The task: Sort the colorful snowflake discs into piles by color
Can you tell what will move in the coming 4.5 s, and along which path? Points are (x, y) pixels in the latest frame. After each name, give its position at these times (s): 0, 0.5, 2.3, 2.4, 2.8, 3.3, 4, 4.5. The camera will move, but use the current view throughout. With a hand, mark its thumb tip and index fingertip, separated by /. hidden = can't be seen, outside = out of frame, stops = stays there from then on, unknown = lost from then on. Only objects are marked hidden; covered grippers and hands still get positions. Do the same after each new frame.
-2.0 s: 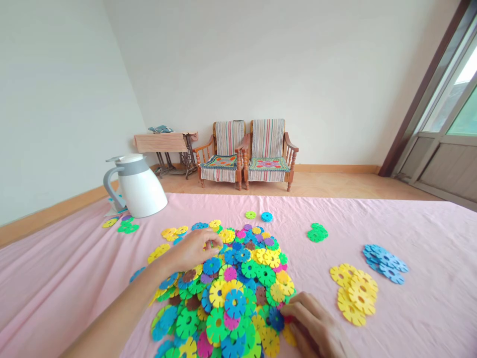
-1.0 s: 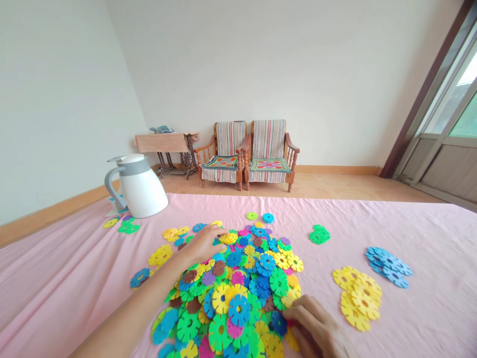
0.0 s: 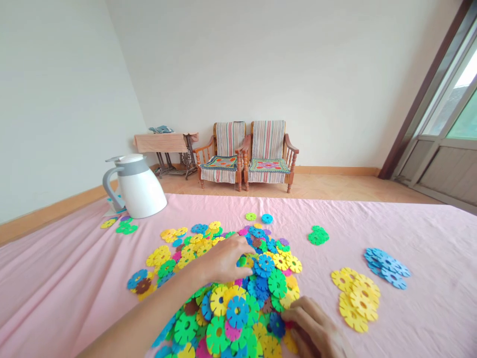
lime green snowflake disc: (243, 262) (253, 262) (251, 215) stops
left hand: (248, 269)/(254, 257) (246, 274)/(256, 257) (249, 219)/(248, 210) (242, 220)/(243, 213) (205, 225)/(208, 221) (208, 248)/(211, 243) (194, 296)/(205, 290) (202, 298)/(212, 278)

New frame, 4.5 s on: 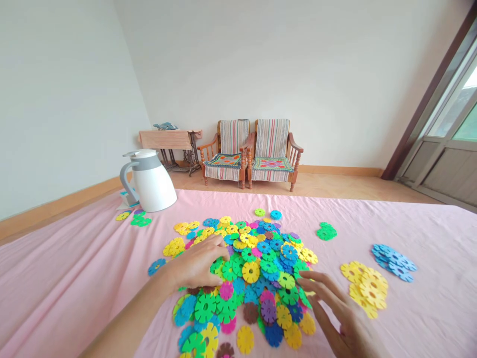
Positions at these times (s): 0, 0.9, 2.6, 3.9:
pile of mixed-color snowflake discs: (238, 278) (239, 277) (244, 270) (244, 270)
lime green snowflake disc: (287, 280) (287, 280) (287, 280) (268, 246)
left hand: (220, 284)/(228, 266) (213, 287)/(224, 274) (267, 230)/(266, 227) (264, 243)/(265, 248)

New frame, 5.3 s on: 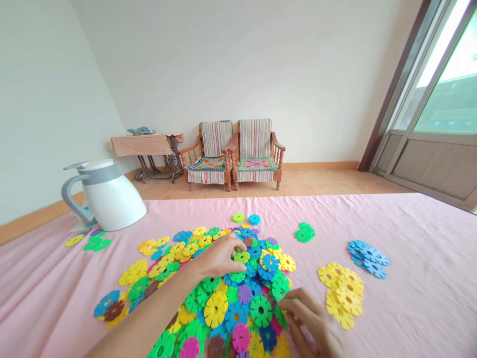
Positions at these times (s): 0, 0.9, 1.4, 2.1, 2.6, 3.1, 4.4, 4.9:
pile of mixed-color snowflake discs: (218, 293) (218, 293) (218, 293) (218, 293) (211, 299) (210, 299) (204, 312) (206, 309)
lime green snowflake disc: (241, 258) (236, 213) (239, 215) stops
left hand: (246, 272)/(246, 253) (238, 220)/(234, 213) (241, 215)/(237, 213) (238, 220)/(233, 212) (171, 268)/(175, 257) (136, 322)/(159, 270) (167, 278)/(183, 263) outside/(200, 318)

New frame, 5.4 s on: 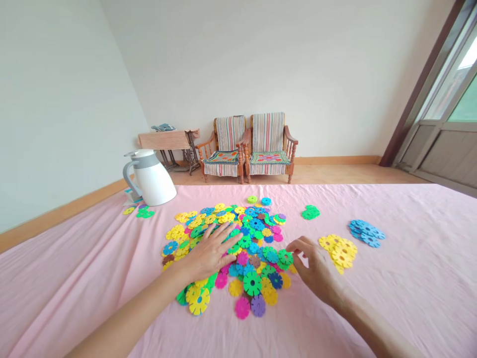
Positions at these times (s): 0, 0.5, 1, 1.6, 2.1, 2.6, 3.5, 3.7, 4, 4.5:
green snowflake disc: (273, 257) (276, 256) (280, 255) (309, 210) (305, 209) (305, 209) (305, 209) (305, 209) (305, 209) hidden
green snowflake disc: (285, 260) (285, 260) (285, 260) (285, 260) (284, 256) (311, 219) (304, 220) (304, 220) (304, 220) hidden
large green snowflake disc: (252, 283) (252, 283) (252, 283) (252, 283) (252, 283) (252, 283) (252, 287) (253, 286) (255, 286) (307, 225)
left hand: (235, 258)/(243, 237) (225, 233)/(231, 223) (223, 233)/(229, 225) (221, 233)/(227, 229) stops
right hand: (296, 256)/(288, 256) (267, 259)/(267, 248) (271, 257)/(269, 257) (313, 208)/(312, 208) (290, 260)/(284, 253) (314, 220)/(314, 219) (260, 301)/(247, 285) (259, 301)/(250, 283) (258, 304)/(251, 281) (309, 222)/(309, 223)

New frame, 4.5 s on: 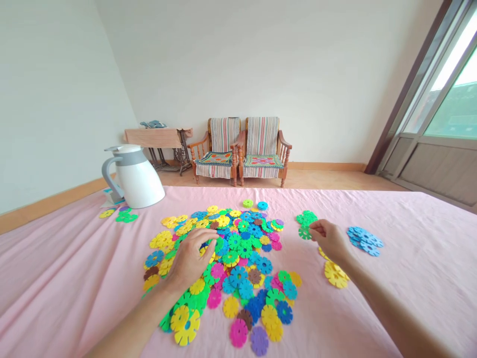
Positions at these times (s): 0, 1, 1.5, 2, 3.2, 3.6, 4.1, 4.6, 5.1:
green snowflake disc: (236, 242) (235, 242) (305, 217) (306, 218) hidden hidden hidden hidden hidden
green snowflake disc: hidden hidden (256, 230) (255, 231) (301, 218) (307, 218) stops
left hand: (215, 241)/(221, 238) (213, 239)/(218, 238) (213, 239)/(219, 238) (213, 241)/(219, 240) (209, 239)/(215, 238) (188, 240)/(201, 229) (197, 237)/(206, 230) (202, 238)/(209, 232) (209, 241)/(217, 241)
right hand: (309, 229)/(308, 230) (236, 245)/(236, 238) (305, 214)/(307, 216) (262, 227)/(257, 226) (299, 216)/(294, 214) (215, 225)/(216, 213) (232, 251)/(220, 245) (261, 274)/(250, 256) (257, 270)/(246, 255)

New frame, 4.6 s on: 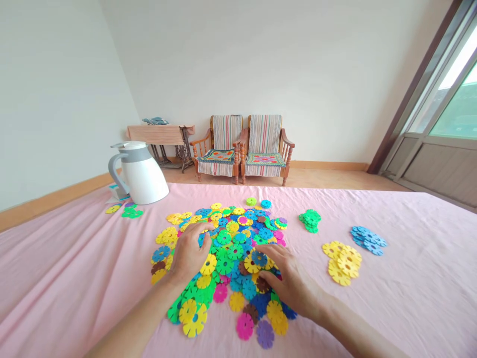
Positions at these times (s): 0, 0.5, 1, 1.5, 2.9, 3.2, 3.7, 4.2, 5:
yellow snowflake disc: (253, 264) (250, 261) (258, 260) hidden hidden (345, 265) hidden hidden hidden
yellow snowflake disc: hidden hidden hidden (267, 263) (267, 263) (267, 260) (294, 252) (333, 260) (346, 259)
blue snowflake disc: hidden hidden hidden hidden (280, 267) (280, 267) (280, 267) (280, 267) (281, 253)
left hand: (207, 234)/(214, 229) (214, 237)/(222, 237) stops
right hand: (265, 270)/(255, 252) (262, 266)/(251, 252) (263, 252)/(254, 254) unknown

